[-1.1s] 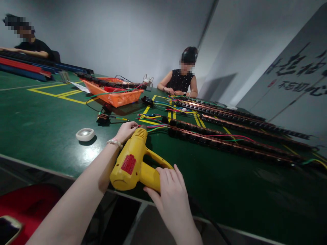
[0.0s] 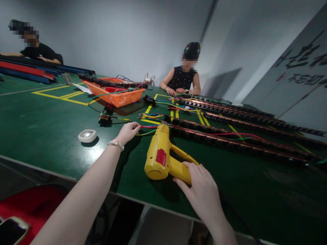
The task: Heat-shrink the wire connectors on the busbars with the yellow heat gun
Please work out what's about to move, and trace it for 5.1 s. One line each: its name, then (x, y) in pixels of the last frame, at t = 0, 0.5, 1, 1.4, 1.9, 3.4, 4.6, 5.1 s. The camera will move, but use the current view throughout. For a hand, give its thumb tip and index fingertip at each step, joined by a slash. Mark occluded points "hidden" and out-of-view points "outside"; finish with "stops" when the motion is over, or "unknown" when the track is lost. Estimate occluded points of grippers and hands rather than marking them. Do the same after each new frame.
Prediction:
yellow heat gun: (161, 156) (161, 155) (144, 159) (144, 161) (168, 156) (143, 159) (156, 159) (141, 164)
multicolored busbar wire bundle: (150, 129) (150, 129) (157, 127) (154, 128) (149, 129) (154, 128) (149, 128) (154, 127)
right hand: (176, 177)/(182, 166) (168, 173)/(170, 158) (155, 174)/(154, 164) (154, 175)/(155, 167) (174, 168)/(176, 161) (155, 173)/(156, 162) (168, 175)/(166, 163) (153, 180)/(153, 167)

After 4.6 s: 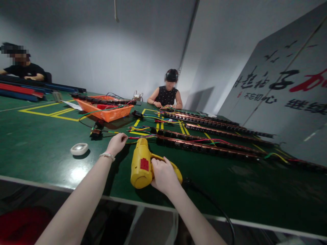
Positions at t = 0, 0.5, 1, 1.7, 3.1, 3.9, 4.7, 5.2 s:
yellow heat gun: (143, 164) (129, 169) (140, 165) (159, 162) (136, 161) (153, 157) (153, 158) (130, 161)
left hand: (127, 138)/(127, 139) (127, 139)/(127, 141) (127, 139)/(128, 140) (123, 138)/(126, 138) (125, 134)/(124, 134) (122, 134)/(125, 138) (125, 132)/(124, 139) (128, 130)/(123, 136)
right hand: (152, 177)/(151, 167) (139, 182)/(139, 171) (150, 176)/(149, 167) (168, 172)/(167, 168) (147, 170)/(147, 164) (162, 170)/(161, 160) (159, 143)/(157, 141) (130, 137)/(133, 134)

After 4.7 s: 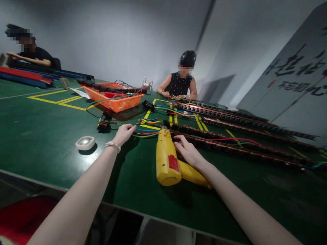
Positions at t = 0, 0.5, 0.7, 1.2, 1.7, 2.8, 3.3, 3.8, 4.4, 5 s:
yellow heat gun: (169, 159) (141, 161) (132, 161) (141, 163) (165, 160) (148, 159) (129, 159) (144, 157) (161, 158) (131, 162)
multicolored busbar wire bundle: (149, 133) (155, 132) (154, 133) (155, 133) (147, 134) (156, 131) (151, 133) (157, 131) (146, 133) (152, 133)
left hand: (136, 126)/(134, 133) (138, 124)/(133, 131) (138, 123)/(132, 129) (137, 124)/(132, 130) (139, 124)/(134, 131) (135, 121)/(136, 128) (133, 120)/(134, 127) (136, 126)/(135, 126) (137, 124)/(135, 131) (137, 124)/(132, 130)
right hand: (176, 142)/(173, 139) (142, 133)/(145, 128) (136, 133)/(138, 128) (142, 136)/(144, 129) (166, 136)/(166, 129) (153, 146)/(157, 146) (137, 143)/(143, 144) (153, 141)/(156, 146) (166, 144)/(170, 148) (141, 146)/(145, 148)

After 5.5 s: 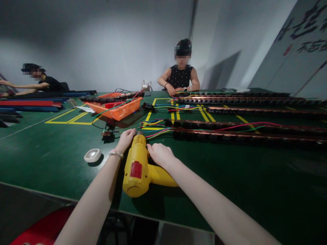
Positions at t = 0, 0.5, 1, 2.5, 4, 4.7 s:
yellow heat gun: (138, 167) (164, 159) (168, 158) (145, 166) (138, 164) (141, 163)
right hand: (146, 150)/(151, 150) (168, 143)/(173, 149) (176, 149)/(173, 153) (157, 155)/(151, 153) (150, 154)/(149, 157) (153, 154)/(152, 155)

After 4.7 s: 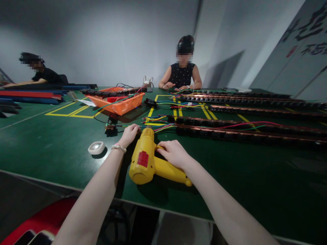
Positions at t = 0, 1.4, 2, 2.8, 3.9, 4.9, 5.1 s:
yellow heat gun: (145, 157) (139, 161) (138, 161) (168, 153) (139, 159) (172, 154) (175, 161)
multicolored busbar wire bundle: (160, 129) (159, 131) (160, 130) (150, 132) (157, 129) stops
right hand: (157, 149)/(156, 150) (152, 151)/(151, 153) (152, 151)/(151, 153) (179, 146)/(176, 147) (152, 150)/(151, 152) (183, 147)/(179, 146) (185, 152)/(181, 153)

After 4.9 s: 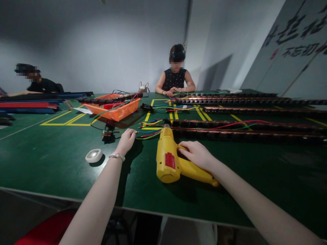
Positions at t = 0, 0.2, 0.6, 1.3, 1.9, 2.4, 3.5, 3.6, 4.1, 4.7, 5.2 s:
yellow heat gun: (169, 157) (173, 164) (179, 173) (179, 173) (193, 189) (200, 192) (192, 174) (193, 174) (179, 180) (166, 185) (183, 174)
multicolored busbar wire bundle: (150, 135) (152, 134) (154, 131) stops
black connector with green wire: (109, 137) (109, 137) (109, 137) (112, 134) (154, 140) (161, 142) (155, 141) stops
left hand: (135, 132)/(138, 134) (139, 135)/(138, 134) (144, 136)/(138, 129) (120, 136)/(118, 134) (158, 142)/(156, 141) (165, 146)/(164, 141) (160, 146)/(159, 140) (160, 146)/(159, 140) (160, 146)/(160, 139) (157, 146)/(157, 143) (158, 144)/(158, 141)
right hand: (179, 149)/(176, 149) (182, 155)/(179, 155) (185, 159)/(182, 161) (184, 158)/(183, 161) (195, 170)/(193, 173) (199, 171)/(197, 173) (198, 163)/(195, 164) (200, 163)/(197, 164) (188, 166)/(185, 166) (178, 168)/(176, 170) (193, 162)/(190, 164)

